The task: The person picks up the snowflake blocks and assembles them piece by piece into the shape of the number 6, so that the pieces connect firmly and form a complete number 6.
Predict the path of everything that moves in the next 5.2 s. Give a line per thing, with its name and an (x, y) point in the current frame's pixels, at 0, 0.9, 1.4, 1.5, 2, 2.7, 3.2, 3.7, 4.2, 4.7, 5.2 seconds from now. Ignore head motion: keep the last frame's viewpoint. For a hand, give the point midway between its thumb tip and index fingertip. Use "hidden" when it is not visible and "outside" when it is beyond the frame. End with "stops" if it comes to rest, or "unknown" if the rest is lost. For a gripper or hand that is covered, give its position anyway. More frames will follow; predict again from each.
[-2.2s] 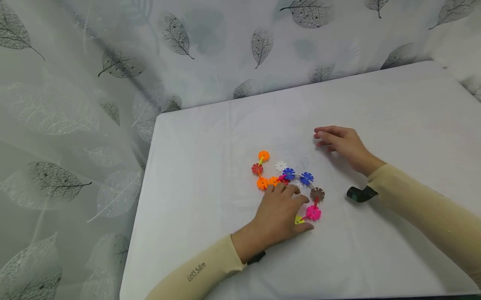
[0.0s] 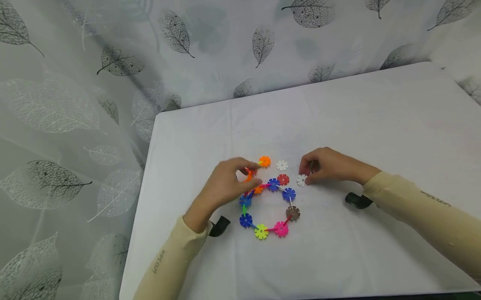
white snowflake block: (301, 180) (278, 159) (275, 161) (274, 161) (274, 160) (273, 160) (272, 160) stops
left hand: (263, 178) (263, 161) stops
right hand: (305, 179) (286, 159) (281, 161) (281, 161) (280, 160) (280, 161) (279, 161) (277, 162) (276, 162) (274, 162) (276, 153)

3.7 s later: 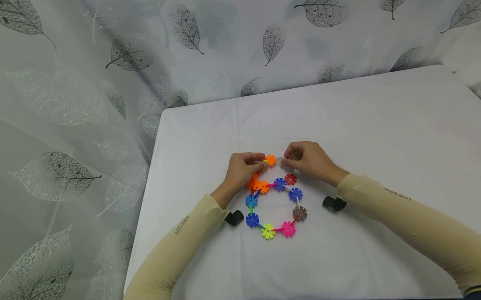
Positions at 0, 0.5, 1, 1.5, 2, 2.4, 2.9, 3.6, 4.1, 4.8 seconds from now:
red snowflake block: (291, 179) (291, 179) (291, 179) (291, 179) (291, 179) (291, 179) (290, 179) (295, 177) (290, 163) (286, 159)
right hand: (286, 162) (285, 162) (282, 162) (284, 153) (298, 134) (295, 159) (292, 179) (297, 175) (294, 161) (290, 156)

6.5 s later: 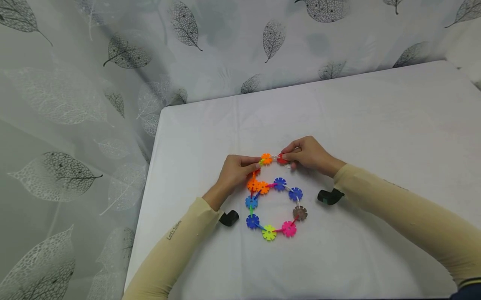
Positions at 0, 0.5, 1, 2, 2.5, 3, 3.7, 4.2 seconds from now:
right hand: (285, 157) (289, 151) (308, 125) (295, 163) (300, 160) (299, 157) (295, 158) (295, 158)

